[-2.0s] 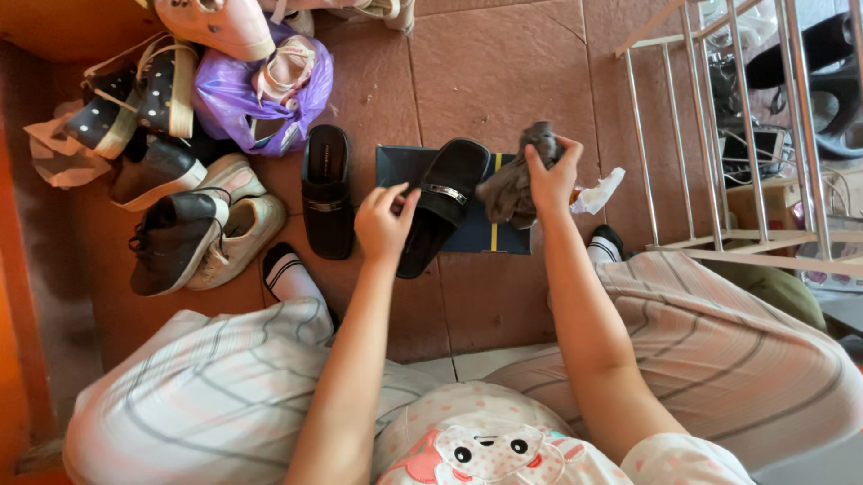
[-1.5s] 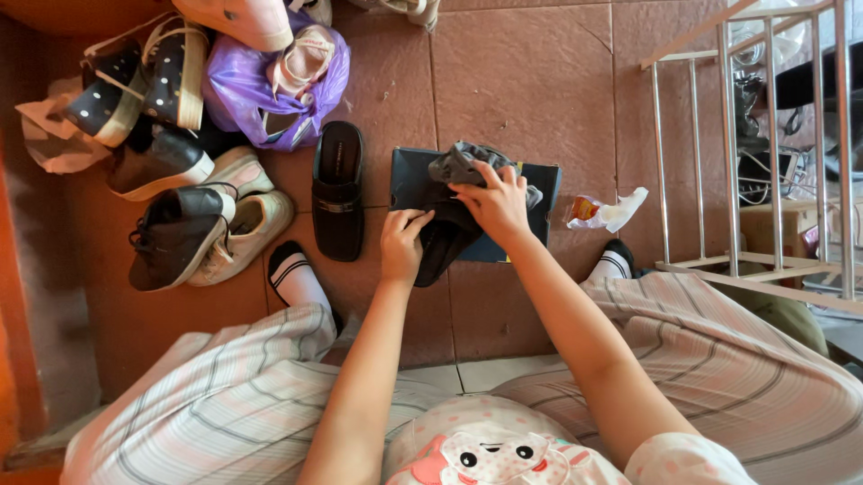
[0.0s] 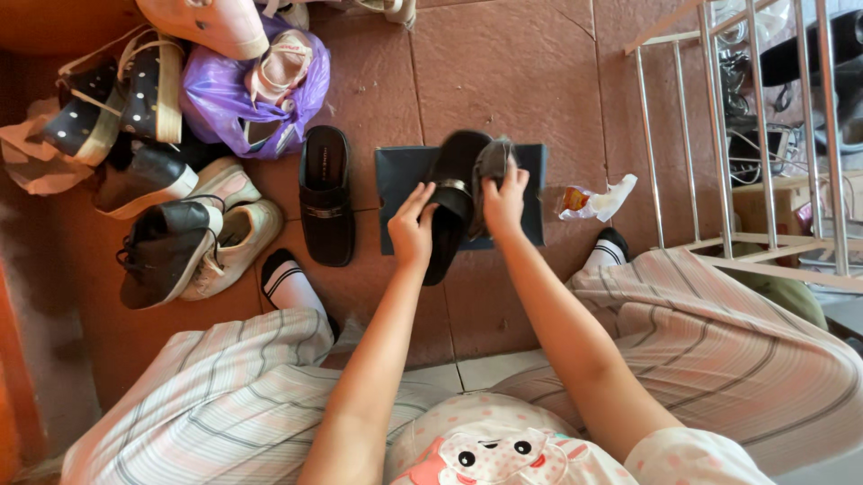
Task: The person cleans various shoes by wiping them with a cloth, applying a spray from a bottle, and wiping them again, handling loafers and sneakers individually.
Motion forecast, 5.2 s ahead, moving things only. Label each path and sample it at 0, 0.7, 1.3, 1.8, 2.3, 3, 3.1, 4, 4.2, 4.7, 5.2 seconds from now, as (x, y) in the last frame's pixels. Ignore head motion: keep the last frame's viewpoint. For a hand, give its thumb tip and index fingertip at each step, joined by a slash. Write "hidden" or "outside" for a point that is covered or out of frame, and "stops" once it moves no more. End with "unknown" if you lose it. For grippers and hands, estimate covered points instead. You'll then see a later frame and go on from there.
black backless loafer: (452, 199) (408, 180) (431, 186) (432, 207) (440, 201) (439, 207) (438, 205) (453, 213) (449, 214) (451, 215) (435, 202)
gray cleaning cloth: (491, 168) (475, 193) (466, 159) (479, 175) (466, 211) (454, 202) (452, 201) (480, 219) (466, 209) (473, 206) (472, 191)
left hand: (435, 203)/(431, 183) (391, 196)/(381, 180) (426, 201)/(411, 186) (408, 229)/(402, 177) (426, 240)/(441, 167) (431, 240)/(440, 174) (432, 241)/(441, 174) (449, 243)/(449, 188) (453, 244)/(444, 187) (448, 240)/(446, 189) (441, 230)/(425, 180)
right hand: (487, 178)/(507, 157) (481, 192)/(478, 173) (465, 190)/(463, 159) (487, 197)/(484, 180) (468, 212)/(468, 200) (449, 209)/(454, 194) (447, 207)/(452, 195) (482, 229)/(477, 207) (465, 211)/(460, 204) (468, 209)/(468, 194) (486, 197)/(479, 175)

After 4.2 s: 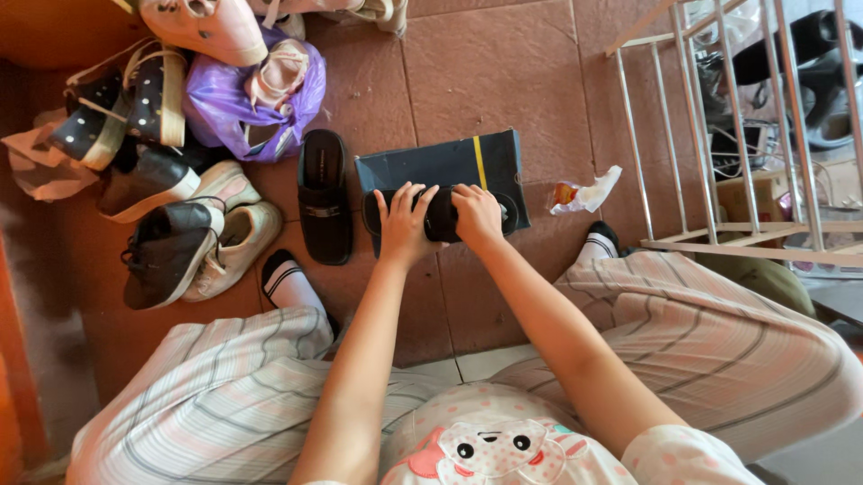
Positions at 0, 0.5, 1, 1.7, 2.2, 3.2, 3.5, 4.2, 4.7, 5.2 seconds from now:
black backless loafer: (441, 214) (442, 214) (425, 202) (413, 206) (411, 206) (413, 206) (423, 208) (415, 184) (409, 179) (398, 189)
gray cleaning cloth: (457, 207) (463, 204) (461, 190) (447, 188) (455, 191) (444, 187) (483, 165) (442, 184) (454, 166) (411, 159)
left hand: (445, 242)/(434, 187) (440, 238)/(436, 188) (432, 228)/(414, 179) (421, 232)/(394, 182) (421, 234)/(393, 182) (422, 237)/(396, 183) (423, 246)/(397, 181) (427, 207)/(373, 168) (418, 225)/(357, 165) (402, 219)/(367, 164)
right hand: (456, 210)/(450, 203) (458, 207)/(458, 193) (475, 195)/(468, 174) (463, 194)/(459, 181) (468, 199)/(465, 185) (447, 204)/(444, 187) (484, 175)/(491, 161) (431, 197)/(448, 169) (460, 157)/(472, 150) (411, 181)/(416, 164)

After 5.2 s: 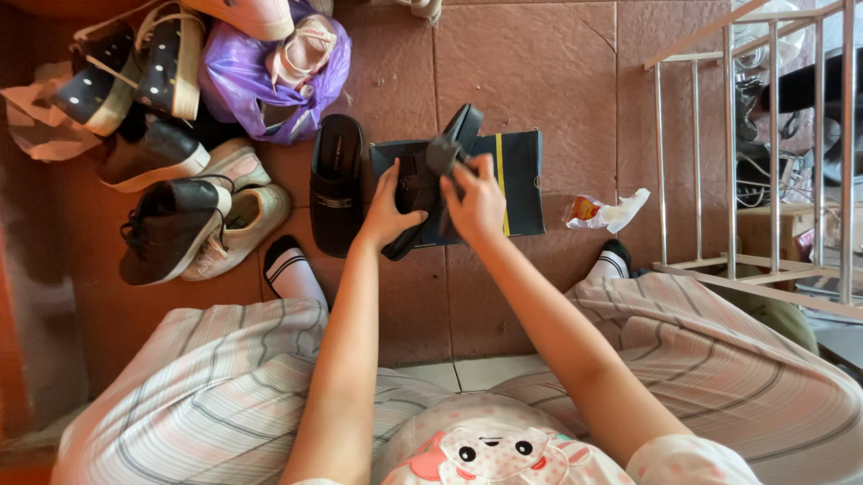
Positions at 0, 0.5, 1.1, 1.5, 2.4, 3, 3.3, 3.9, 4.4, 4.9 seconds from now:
black backless loafer: (423, 186) (432, 180) (429, 173) (421, 172) (409, 144) (447, 170) (436, 182) (441, 181) (460, 151) (457, 147)
gray cleaning cloth: (445, 158) (484, 148) (502, 179) (493, 146) (516, 190) (523, 185) (486, 171) (493, 174) (494, 176) (473, 190)
navy shoebox with yellow stripe: (460, 187) (460, 187) (460, 187) (460, 187) (460, 187) (460, 187) (460, 187) (460, 187) (478, 146) (483, 145)
left hand: (425, 217)/(395, 156) (428, 220)/(400, 163) (428, 219)/(394, 155) (401, 210)/(392, 162) (390, 178)/(377, 147) (439, 229)/(424, 162) (407, 206)/(392, 180) (416, 205)/(400, 187) (440, 194)/(421, 176) (440, 202)/(423, 176)
right hand: (442, 180)/(449, 163) (487, 128)/(493, 122) (524, 163)/(528, 144) (501, 140)/(512, 113) (544, 166)/(548, 150) (564, 154)/(563, 156) (483, 179)/(522, 148) (485, 182)/(524, 156) (481, 190)/(520, 157) (467, 219)/(459, 179)

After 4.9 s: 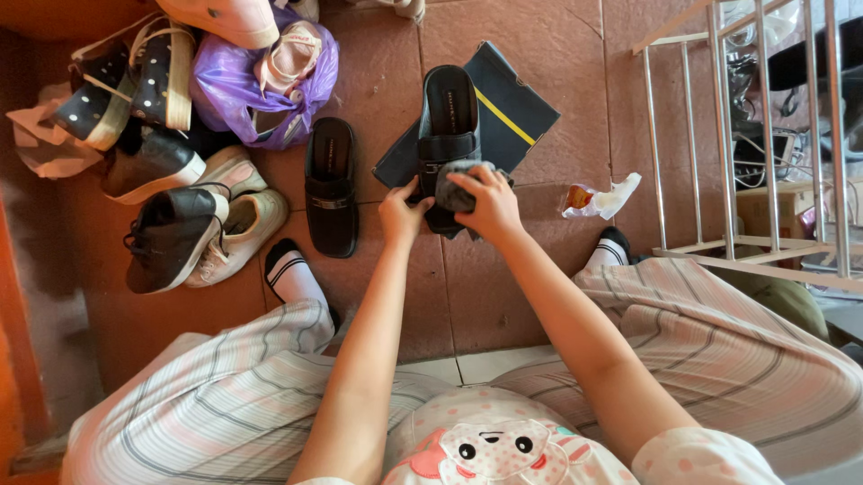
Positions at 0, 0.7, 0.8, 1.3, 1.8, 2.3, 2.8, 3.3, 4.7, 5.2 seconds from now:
black backless loafer: (448, 144) (456, 149) (458, 147) (458, 152) (477, 150) (511, 150) (478, 154) (487, 153) stops
black backless loafer: (330, 187) (330, 187) (330, 187) (330, 187) (330, 187) (330, 187) (330, 187) (330, 187) (358, 170) (429, 160)
gray cleaning cloth: (461, 187) (516, 243) stops
navy shoebox with yellow stripe: (467, 136) (467, 136) (467, 136) (474, 146) (444, 156) (451, 160) (445, 164) (455, 163) stops
left hand: (434, 200)/(415, 175) (435, 199)/(422, 187) (433, 201)/(421, 190) (419, 203)/(388, 190) (386, 188)/(361, 174) (398, 201)/(357, 163) (373, 176)/(356, 151) (317, 195)/(297, 178) (366, 217)/(341, 196) (426, 206)/(403, 182)
right hand: (460, 217)/(450, 177) (507, 218)/(509, 180) (497, 176)/(506, 144) (430, 176)/(489, 127) (455, 169)/(502, 133) (489, 156)/(542, 158) (462, 179)/(500, 132) (367, 185)/(371, 137) (398, 226)/(390, 181) (460, 217)/(456, 181)

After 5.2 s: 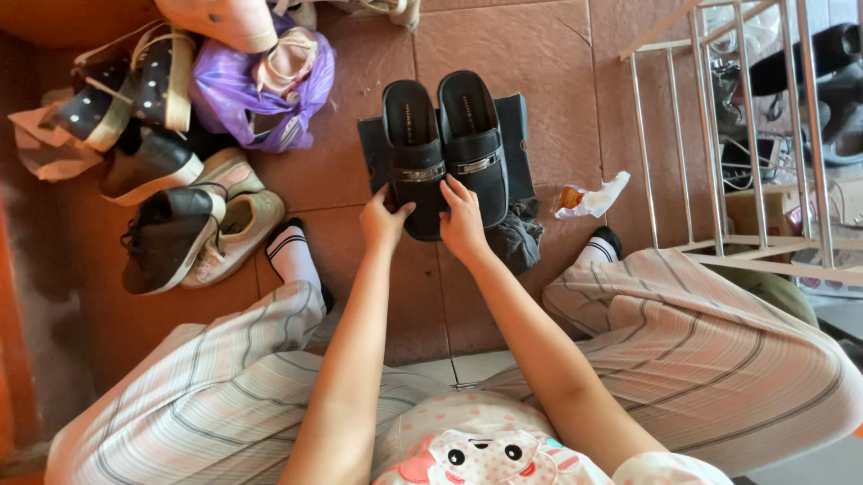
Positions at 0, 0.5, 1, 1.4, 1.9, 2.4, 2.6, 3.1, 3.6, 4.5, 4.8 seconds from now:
black backless loafer: (473, 148) (486, 139) (551, 66) (595, 8) outside outside outside (625, 39) stops
black backless loafer: (415, 159) (428, 151) (494, 76) (539, 11) outside outside outside (569, 33) stops
navy shoebox with yellow stripe: (445, 158) (457, 149) (518, 83) (555, 30) (573, 11) (579, 9) (575, 15) (575, 45) stops
black lace-up sneaker with white sole: (171, 238) (171, 238) (171, 238) (171, 238) (171, 238) (171, 238) (171, 238) (171, 238) (171, 238) (201, 226) (195, 215)
black lace-up sneaker with white sole: (148, 167) (148, 167) (148, 167) (148, 167) (148, 167) (148, 167) (148, 167) (148, 167) (148, 167) (184, 156) (186, 148)
left hand: (414, 204)/(391, 181) (425, 197)/(375, 190) (482, 125)/(433, 115) (524, 62)/(474, 51) (547, 39)/(495, 34) (553, 33)/(503, 30) (549, 36)/(500, 31) (461, 68)/(457, 63) (319, 155)/(313, 159) (248, 198)/(216, 190) (228, 190)/(209, 196)
right hand: (446, 215)/(442, 180) (469, 201)/(500, 165) (529, 128)/(564, 96) (567, 69)/(603, 37) (588, 52)/(622, 21) (595, 41)/(629, 8) (592, 43)/(625, 13) (499, 64)/(514, 39) (354, 157)/(364, 161) (224, 162)/(192, 121) (231, 165)/(218, 144)

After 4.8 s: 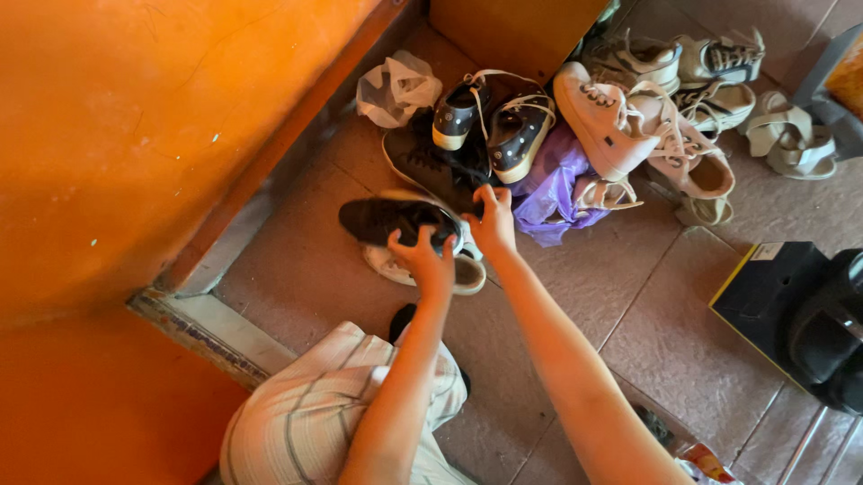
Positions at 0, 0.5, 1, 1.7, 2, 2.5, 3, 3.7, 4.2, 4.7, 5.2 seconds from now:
gray cleaning cloth: (653, 427) (653, 427) (653, 427) (653, 427) (653, 427) (649, 482) (633, 477) stops
small clear spray bottle: (705, 465) (705, 465) (705, 465) (705, 465) (705, 465) outside (681, 483) outside (592, 470) (581, 449) (591, 464)
black lace-up sneaker with white sole: (398, 224) (490, 210) (605, 320) (589, 339) (579, 339) (579, 339) (579, 339) (579, 339) (577, 339) (563, 327) (569, 323)
black lace-up sneaker with white sole: (438, 168) (541, 194) (646, 339) (619, 358) stops
left hand: (453, 237)/(433, 228) (531, 285)/(509, 267) (601, 402)/(602, 387) (616, 433)/(631, 421) (661, 470)/(674, 462) (671, 469)/(684, 458) (616, 413)/(620, 399) (551, 429)/(547, 409) (550, 415)/(557, 396) (539, 394)/(541, 378) (545, 377)/(545, 368)
right hand: (467, 216)/(479, 199) (547, 271)/(575, 267) (623, 401)/(642, 403) (640, 450)/(653, 440) (672, 464)/(666, 463) outside (726, 482)/(728, 465) (621, 474)/(606, 467) (631, 440)/(618, 432) (609, 415)/(599, 410) (611, 424)/(598, 416)

